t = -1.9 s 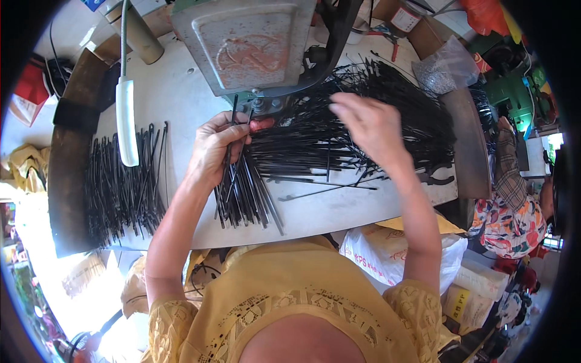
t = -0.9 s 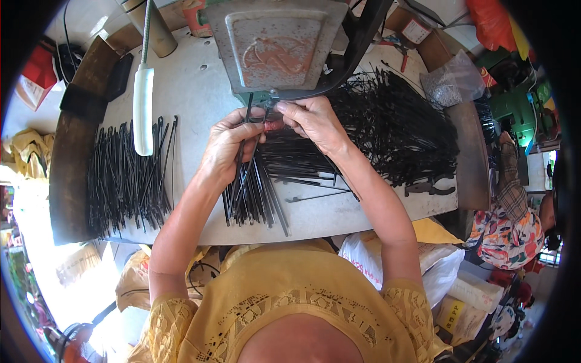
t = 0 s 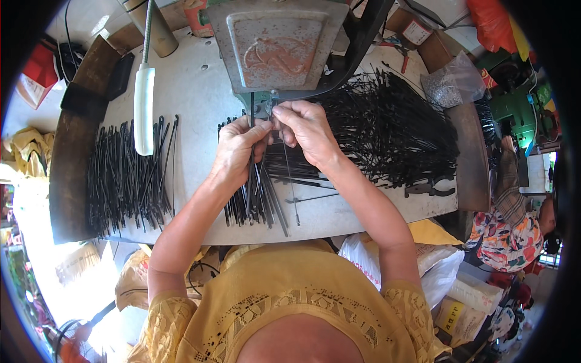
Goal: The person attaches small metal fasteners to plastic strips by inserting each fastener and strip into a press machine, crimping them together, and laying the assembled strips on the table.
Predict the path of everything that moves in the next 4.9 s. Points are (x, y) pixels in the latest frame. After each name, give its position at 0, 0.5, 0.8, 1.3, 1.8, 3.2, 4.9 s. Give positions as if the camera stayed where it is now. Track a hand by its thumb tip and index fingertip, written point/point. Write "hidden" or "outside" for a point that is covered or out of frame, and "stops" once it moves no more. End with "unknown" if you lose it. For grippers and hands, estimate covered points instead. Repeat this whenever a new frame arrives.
thin black rod: (288, 168) (273, 162) (262, 160) hidden hidden hidden hidden
short black strip: hidden hidden hidden (360, 108) (361, 114) (305, 100) hidden
left hand: (269, 123)/(271, 127) (268, 119)/(260, 119) (266, 119)/(260, 118) (168, 149)/(161, 134) (273, 140)/(281, 132) (253, 122)/(254, 115) (248, 149)/(234, 124)
right hand: (276, 109)/(272, 118) (281, 113)/(279, 125) (335, 100)/(331, 110) (362, 115)/(360, 118) (361, 147)/(362, 146) (306, 99)/(303, 97) (325, 122)/(324, 122)

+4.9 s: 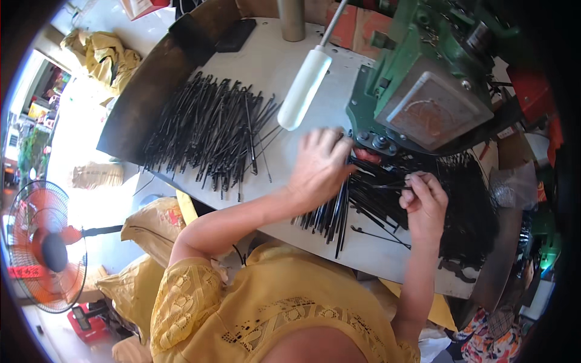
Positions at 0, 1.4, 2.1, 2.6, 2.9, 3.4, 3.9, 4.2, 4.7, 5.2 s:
long black strip: hidden (294, 139) (329, 148) (329, 146) (335, 140) (355, 158) (375, 131) (373, 130) (373, 132) (382, 139)
short black strip: hidden (411, 206) (397, 177) (394, 175) (393, 174) (396, 155) (402, 147) (400, 145) (402, 146) (393, 149)
left hand: (344, 167)/(343, 139) (300, 136)/(297, 137) (351, 147)/(362, 133) (352, 145)/(362, 135) (342, 145)/(342, 143) (359, 166)/(357, 152) (364, 122)/(366, 133) (364, 123)/(366, 132) (364, 128)/(366, 137) (357, 120)/(362, 129)
right hand: (417, 178)/(416, 177) (414, 186)/(420, 188) (395, 154)/(394, 171) unknown

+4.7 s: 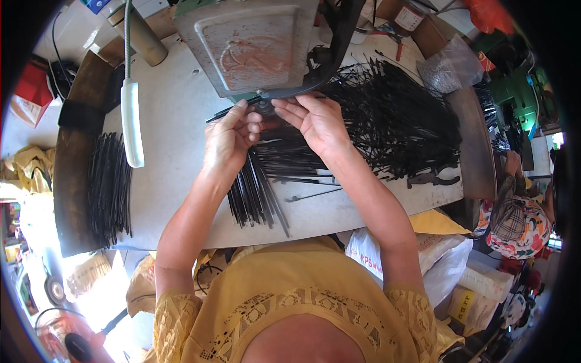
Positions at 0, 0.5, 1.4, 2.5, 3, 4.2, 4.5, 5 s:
long black strip: (254, 101) (264, 101) (238, 156) (242, 155) (237, 157) (264, 138) (262, 128) (257, 125)
short black strip: (292, 94) (284, 103) (250, 142) (254, 139) (250, 143) hidden hidden hidden
thin black rod: hidden hidden hidden (317, 157) (307, 167) hidden hidden hidden
left hand: (243, 102)/(252, 108) (232, 100)/(243, 104) (247, 121)/(248, 126) (257, 125)/(257, 113) (251, 130)/(250, 136) (274, 120)/(271, 117) (271, 113)/(263, 110) (266, 116)/(258, 112)
right hand: (300, 91)/(292, 90) (319, 108)/(313, 109) (304, 118)/(303, 107) (272, 105)/(273, 115) (276, 113)/(275, 121) (281, 102)/(281, 110) (277, 96)/(280, 106) (380, 101)/(380, 89)

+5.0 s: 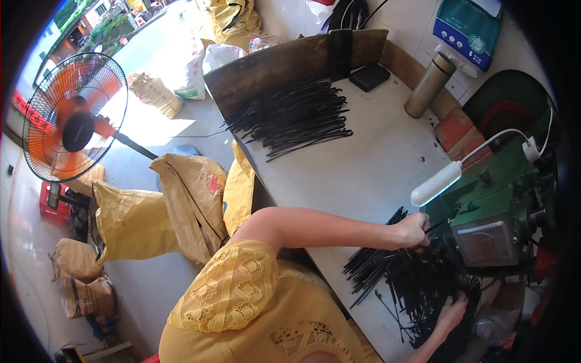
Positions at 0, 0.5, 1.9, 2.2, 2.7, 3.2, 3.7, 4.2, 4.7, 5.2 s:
long black strip: hidden hidden (404, 223) (406, 224) (402, 235) (408, 224) (411, 222) (412, 220) (402, 254) (363, 217)
left hand: (425, 241)/(424, 234) (365, 183)/(370, 176) (411, 231)/(415, 225) (415, 231)/(419, 225) (412, 236)/(415, 235) (420, 232)/(424, 228) (423, 231)/(427, 227) (424, 231)/(429, 226) (420, 262)/(422, 258) (380, 205)/(375, 201)
right hand: (453, 299)/(460, 293) (454, 297)/(457, 295) (426, 257)/(424, 254) (431, 253)/(427, 254) (432, 252)/(429, 250) stops

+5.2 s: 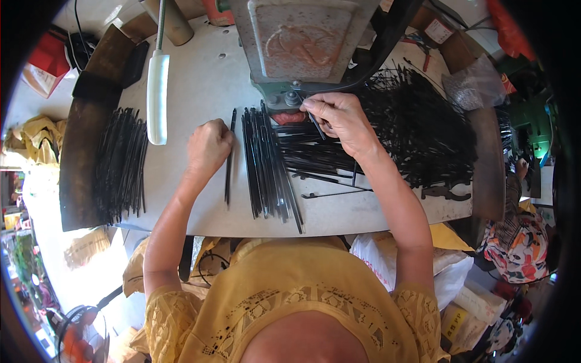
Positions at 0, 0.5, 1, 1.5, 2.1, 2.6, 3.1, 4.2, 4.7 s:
long black strip: (230, 156) (250, 125) (253, 123) (259, 124) (276, 151) (277, 121) (278, 94) (286, 98) (294, 119)
short black strip: (314, 121) (337, 92) (327, 92) (330, 93) (320, 130) (320, 111) (320, 92) (306, 102) (308, 141)
left hand: (228, 132)/(224, 133) (265, 114)/(266, 104) (268, 113)/(273, 98) (268, 126)/(275, 99) (266, 134)/(267, 137) (307, 149)/(297, 115) (274, 90)/(279, 98) (262, 92)/(269, 99) (274, 106)/(281, 107)
right hand: (307, 101)/(303, 107) (339, 86)/(334, 89) (322, 91)/(319, 84) (323, 92)/(319, 87) (334, 118)/(337, 118) (336, 95)/(327, 94) (330, 86)/(320, 83) (428, 148)/(425, 136) (435, 136)/(435, 131)

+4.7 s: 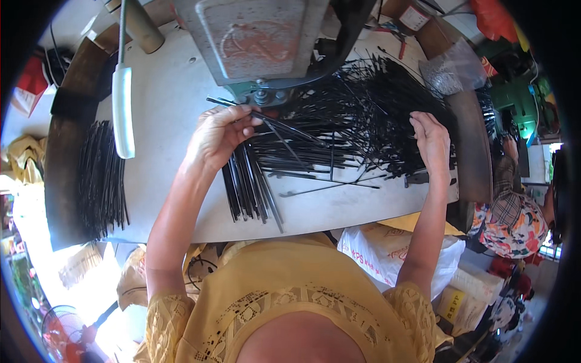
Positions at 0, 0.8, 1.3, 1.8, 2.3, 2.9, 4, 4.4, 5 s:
long black strip: (263, 117) (227, 147) (230, 147) (229, 147) (231, 148) (227, 151) (228, 151) (230, 151) (232, 148)
short black strip: (280, 138) (243, 130) (246, 131) (246, 130) (248, 131) (240, 139) (242, 135) (246, 132) (248, 130)
thin black rod: hidden hidden (328, 144) (319, 146) (316, 149) (307, 163) (314, 200) stops
left hand: (243, 107)/(250, 107) (242, 108)/(242, 116) (249, 115)/(250, 110) (247, 113)/(249, 108) (248, 113)/(251, 108) (245, 116)/(243, 126) (247, 115)/(243, 123) (249, 114)/(248, 120) (251, 113)/(248, 121)
right hand: (413, 122)/(413, 117) (306, 103)/(309, 96) (284, 95)/(288, 97) (270, 93)/(265, 104) (270, 94)/(266, 106) (273, 102)/(272, 113) (281, 106)/(288, 107) (269, 96)/(271, 105) (266, 97)/(271, 104)

